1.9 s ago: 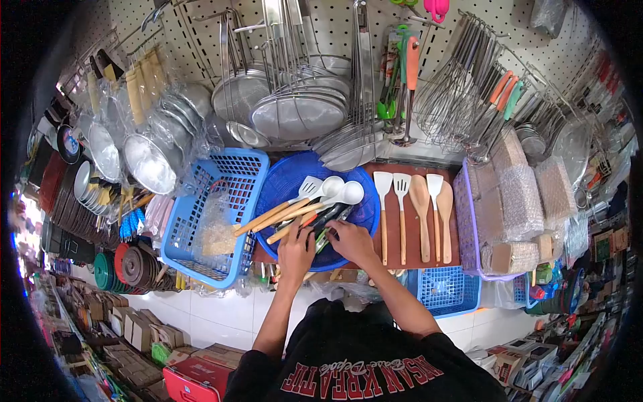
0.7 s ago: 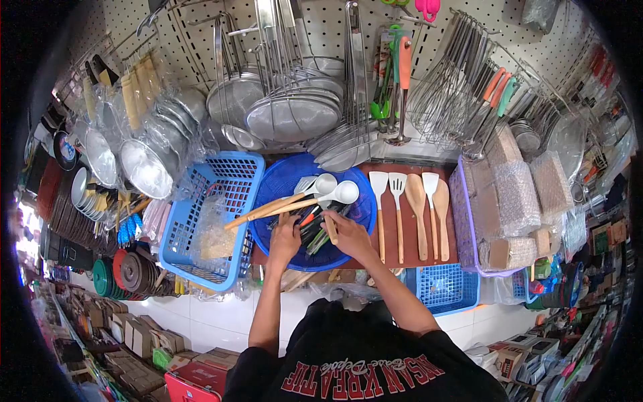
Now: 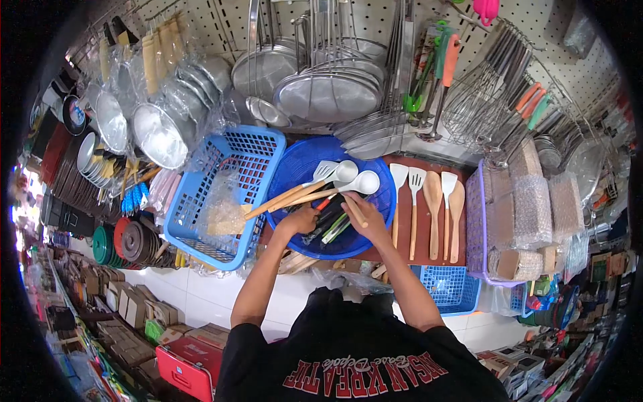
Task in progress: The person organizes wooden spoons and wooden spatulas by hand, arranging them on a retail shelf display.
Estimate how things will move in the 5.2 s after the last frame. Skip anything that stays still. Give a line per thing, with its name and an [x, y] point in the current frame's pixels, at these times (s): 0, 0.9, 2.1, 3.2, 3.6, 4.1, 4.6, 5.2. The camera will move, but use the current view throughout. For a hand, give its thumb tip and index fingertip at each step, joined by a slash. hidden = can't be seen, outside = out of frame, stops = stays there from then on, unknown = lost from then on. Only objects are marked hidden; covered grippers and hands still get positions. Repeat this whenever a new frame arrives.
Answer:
solid white spatula with wooden handle: [348, 201] [351, 200] [336, 213] [331, 213] [334, 216] [329, 219] [335, 220] [340, 214]
left hand: [314, 223]/[319, 216] [323, 229]/[320, 203] [316, 224]/[323, 220] [320, 212]/[325, 196] [316, 204]/[318, 188] [305, 204]/[315, 188] [302, 204]/[301, 189] [318, 220]/[306, 206]
right hand: [345, 206]/[347, 196] [345, 204]/[348, 192] [346, 225]/[339, 204] [336, 224]/[328, 210] [341, 223]/[330, 211] [336, 227]/[327, 213] [336, 227]/[330, 214] [332, 222]/[331, 208]

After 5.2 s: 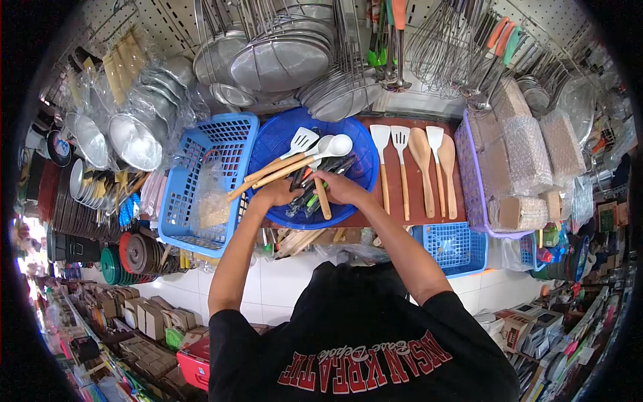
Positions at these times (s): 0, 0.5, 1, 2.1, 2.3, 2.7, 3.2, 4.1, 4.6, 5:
white ladle with wooden handle: [305, 162] [305, 162] [299, 153] [329, 174] [333, 178] [353, 179] [361, 191] [378, 203] [405, 196] [437, 192]
white spoon with wooden handle: [294, 161] [293, 163] [289, 164] [295, 162] [299, 172] [307, 173] stops
left hand: [302, 193]/[289, 182] [294, 188]/[298, 168] [294, 185]/[295, 180] [300, 178]/[300, 176] [316, 190]/[317, 188] [317, 191]/[312, 181] [326, 193]/[324, 183] [379, 248]/[378, 241] [405, 244]/[403, 232] [434, 242]/[429, 225]
right hand: [316, 192]/[313, 178] [309, 182]/[304, 177] [298, 159]/[297, 165] [325, 165]/[321, 169] [330, 170]/[327, 178] [341, 174]/[346, 185] [357, 187]/[350, 181] [374, 222]/[379, 202] [403, 225]/[400, 215] [430, 221]/[426, 210]

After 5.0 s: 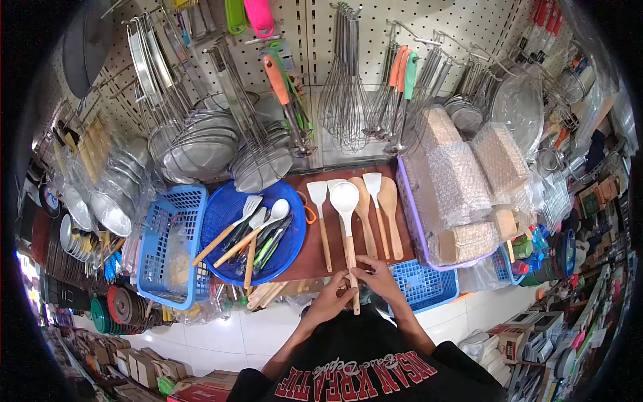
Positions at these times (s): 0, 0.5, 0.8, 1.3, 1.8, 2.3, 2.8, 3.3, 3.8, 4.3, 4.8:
white ladle with wooden handle: [350, 244] [353, 235] [354, 230] [364, 219] stops
left hand: [356, 289]/[352, 274] [362, 272]/[358, 259] [362, 262]/[360, 252] [369, 246]/[366, 240] [372, 240]/[370, 235] [373, 244]/[370, 241] [371, 247]/[370, 233] [370, 251]/[364, 235] [368, 253]/[364, 238] [347, 251]/[347, 239] [281, 257]/[275, 245]
right hand: [353, 270]/[351, 260] [356, 259]/[356, 251] [358, 252]/[359, 249] [364, 236]/[368, 232] [366, 231]/[369, 227] [366, 232]/[371, 226] [367, 233]/[372, 228] [370, 235]/[374, 230] [373, 237]/[376, 235] [376, 237]/[378, 237] [324, 236]/[328, 235]

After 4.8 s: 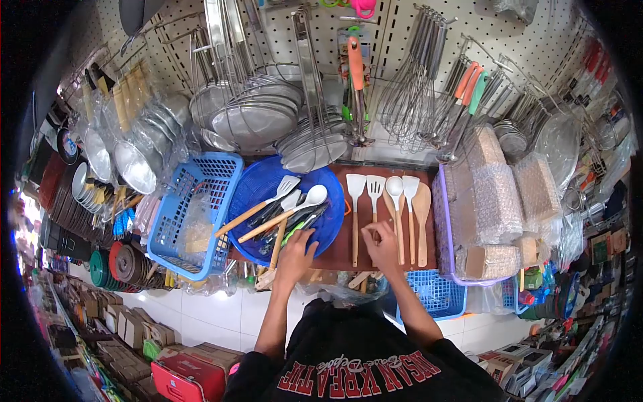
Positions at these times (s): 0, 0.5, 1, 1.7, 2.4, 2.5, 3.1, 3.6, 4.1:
solid white spatula with wooden handle: [281, 227] [281, 227] [281, 227] [281, 227] [270, 229] [271, 229] [292, 227] [311, 229] [324, 220]
left hand: [316, 244]/[311, 230] [297, 244]/[282, 231] [293, 245]/[282, 230] [288, 236]/[280, 225] [288, 240]/[272, 221] [285, 239]/[273, 220] [288, 237]/[290, 222] [297, 233]/[297, 223] [290, 228]/[287, 216]
right hand: [365, 231]/[368, 230] [308, 237]/[310, 235] [305, 232]/[309, 230] [306, 232]/[310, 228] [306, 230]/[310, 226] [305, 230]/[310, 226] [304, 230]/[309, 224] [304, 232]/[303, 221] [305, 225]/[307, 219]

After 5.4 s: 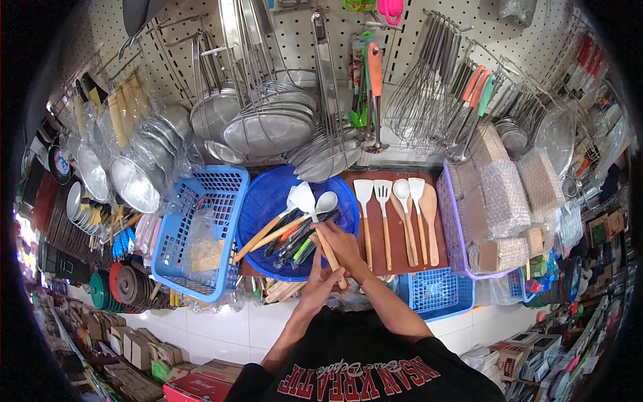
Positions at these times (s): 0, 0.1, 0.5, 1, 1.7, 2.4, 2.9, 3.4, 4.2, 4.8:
left hand: [342, 270]/[320, 243] [342, 271]/[317, 243] [336, 276]/[313, 248] [342, 281]/[321, 252] [325, 254]/[306, 228] [321, 253]/[309, 226] [315, 251]/[312, 229] [315, 251]/[312, 230] [326, 251]/[319, 236] [317, 248]/[313, 239]
right hand: [314, 238]/[315, 227] [314, 239]/[314, 226] [316, 234]/[311, 228] [314, 236]/[311, 227] [314, 234]/[312, 229] [313, 233]/[313, 219] [313, 233]/[311, 228] [313, 232]/[311, 227] [317, 233]/[311, 224] [322, 221]/[316, 216]

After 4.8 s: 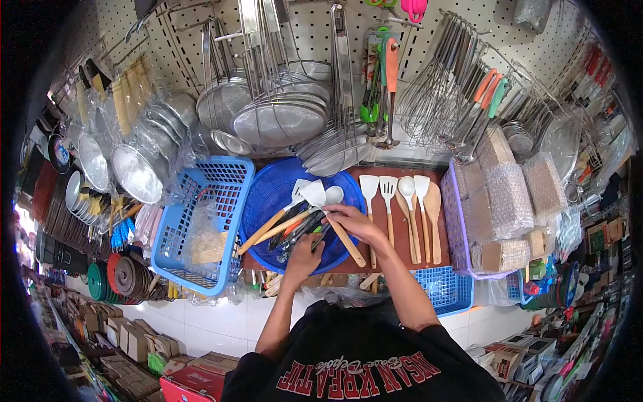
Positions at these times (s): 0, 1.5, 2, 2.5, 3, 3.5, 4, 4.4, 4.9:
solid white spatula with wooden handle: [334, 223] [295, 218] [293, 213] [286, 210] stops
left hand: [323, 243]/[319, 234] [309, 252]/[298, 227] [294, 241]/[295, 237] [287, 235]/[291, 228] [288, 239]/[294, 223] [291, 236]/[297, 227] [291, 233]/[295, 216] [294, 232]/[294, 209] [296, 232]/[293, 208]
right hand: [329, 215]/[323, 210] [292, 219]/[299, 206] [319, 226]/[318, 221] [308, 231]/[305, 226] [302, 228]/[308, 227] [304, 225]/[305, 221] [305, 225]/[306, 223] [305, 227]/[300, 213] [306, 226]/[301, 208]

